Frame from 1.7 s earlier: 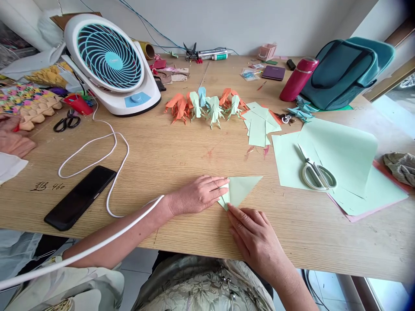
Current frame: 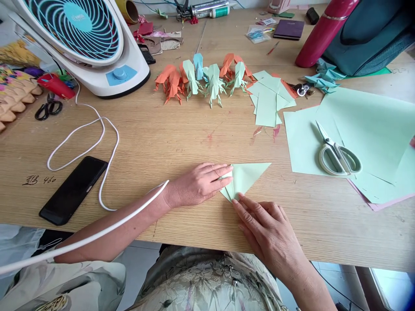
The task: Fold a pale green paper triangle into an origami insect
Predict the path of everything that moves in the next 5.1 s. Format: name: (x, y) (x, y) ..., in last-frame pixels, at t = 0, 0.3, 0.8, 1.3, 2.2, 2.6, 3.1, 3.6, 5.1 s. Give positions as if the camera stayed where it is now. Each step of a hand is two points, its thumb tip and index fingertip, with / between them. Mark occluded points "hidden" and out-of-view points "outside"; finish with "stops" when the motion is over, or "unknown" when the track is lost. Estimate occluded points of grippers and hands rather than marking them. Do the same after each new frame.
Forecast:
left hand: (220, 189)/(234, 183) (219, 188)/(234, 182) (221, 188)/(233, 180) (221, 189)/(233, 181) (219, 207)/(234, 175) (220, 210)/(233, 174) (229, 216)/(236, 174) (236, 201)/(238, 174) (217, 188)/(223, 158)

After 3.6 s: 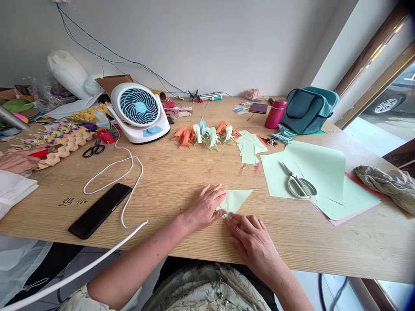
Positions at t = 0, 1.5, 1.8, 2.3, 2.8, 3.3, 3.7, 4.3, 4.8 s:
left hand: (229, 215)/(231, 196) (215, 204)/(219, 183) (223, 228)/(229, 198) (223, 232)/(229, 201) (227, 227)/(229, 199) (234, 228)/(232, 197) (234, 228)/(232, 197) (233, 231)/(234, 199) (228, 228)/(234, 204)
right hand: (233, 235)/(224, 219) (233, 235)/(225, 221) (233, 235)/(226, 221) (233, 236)/(226, 218) (232, 235)/(225, 220) (236, 235)/(229, 222) (252, 227)/(242, 215) (240, 191)/(244, 194) (242, 192)/(247, 197)

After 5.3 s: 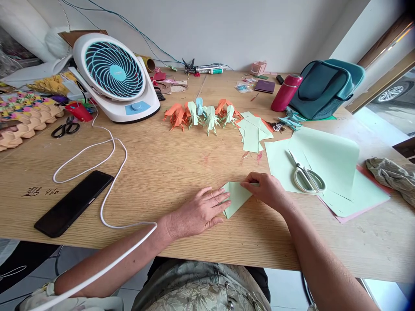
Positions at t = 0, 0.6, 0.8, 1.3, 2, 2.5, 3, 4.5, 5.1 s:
left hand: (223, 219)/(232, 204) (222, 218)/(230, 203) (223, 218)/(230, 201) (228, 208)/(231, 193) (225, 208)/(233, 189) (223, 207)/(237, 191) (223, 208)/(237, 192) (225, 207)/(232, 189) (224, 207)/(230, 192)
right hand: (244, 183)/(248, 188) (245, 174)/(244, 169) (243, 174)/(241, 169) (239, 184)/(238, 176) (242, 181)/(243, 177) (247, 181)/(247, 174) (252, 178)/(251, 169) (239, 200)/(229, 193) (242, 205)/(231, 200)

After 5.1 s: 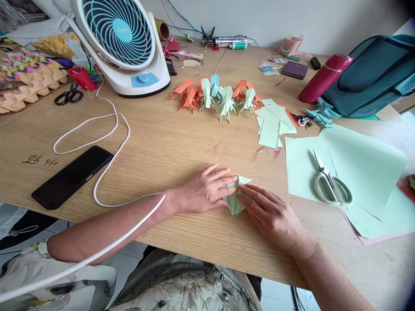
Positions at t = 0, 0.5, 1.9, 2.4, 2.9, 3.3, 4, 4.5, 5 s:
left hand: (228, 205)/(237, 190) (228, 205)/(235, 194) (225, 205)/(235, 205) (223, 210)/(236, 213) (223, 211)/(235, 213) (224, 211)/(236, 213) (218, 210)/(234, 213) stops
right hand: (249, 207)/(238, 198) (248, 209)/(236, 200) (246, 209)/(234, 204) (246, 208)/(233, 201) (247, 207)/(234, 202) (248, 208)/(234, 203) (249, 197)/(237, 183) (246, 196)/(237, 181) (245, 196)/(237, 182)

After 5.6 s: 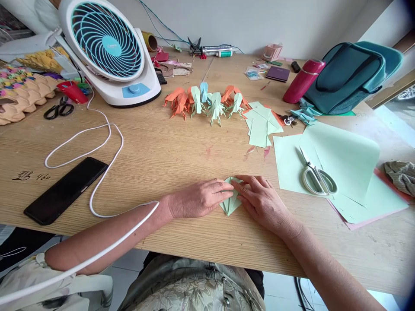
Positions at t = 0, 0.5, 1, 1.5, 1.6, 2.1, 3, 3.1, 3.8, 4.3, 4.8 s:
pale green folded paper triangle: (230, 196) (231, 196) (231, 195) (230, 196) (230, 196) (231, 196) (233, 196) (232, 197) (230, 194) (221, 195) (223, 194)
left hand: (221, 201)/(236, 197) (220, 199)/(236, 195) (220, 200)/(235, 197) (219, 200)/(232, 196) (219, 200)/(232, 196) (220, 200)/(235, 190) (231, 196)/(235, 193) (235, 197)/(234, 188) (243, 192)/(229, 184) (232, 177)/(215, 182) (230, 172)/(216, 182)
right hand: (240, 195)/(229, 181) (242, 196)/(230, 181) (243, 197)/(231, 181) (244, 196)/(234, 187) (244, 197)/(234, 187) (247, 204)/(236, 188) (260, 208)/(252, 208) (259, 205)/(252, 206) (246, 184)/(243, 191) (229, 182)/(235, 189) (231, 182)/(238, 191)

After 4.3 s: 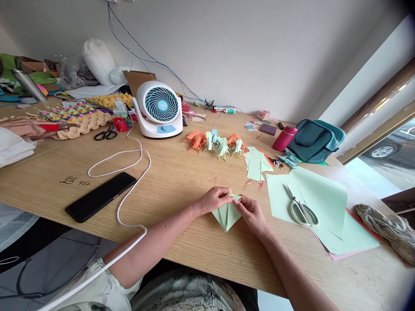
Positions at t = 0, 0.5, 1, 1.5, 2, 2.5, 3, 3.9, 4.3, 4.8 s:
pale green folded paper triangle: (227, 212) (228, 212) (229, 208) (228, 200) (230, 195) (230, 200) (231, 204) (238, 194) (238, 190) (239, 190)
left hand: (236, 197)/(223, 201) (235, 194)/(223, 202) (235, 193)/(224, 200) (231, 186)/(221, 193) (235, 192)/(232, 194) (238, 198)/(235, 199) (238, 207)/(231, 206) (241, 204)/(237, 206) (239, 200)/(228, 203) (240, 203)/(229, 205)
right hand: (234, 201)/(237, 210) (235, 201)/(240, 211) (228, 209)/(236, 214) (226, 213)/(232, 220) (228, 208)/(229, 218) (236, 200)/(236, 209) (238, 199)/(238, 207) (247, 191)/(248, 201) (245, 193)/(246, 203) (243, 195)/(242, 202)

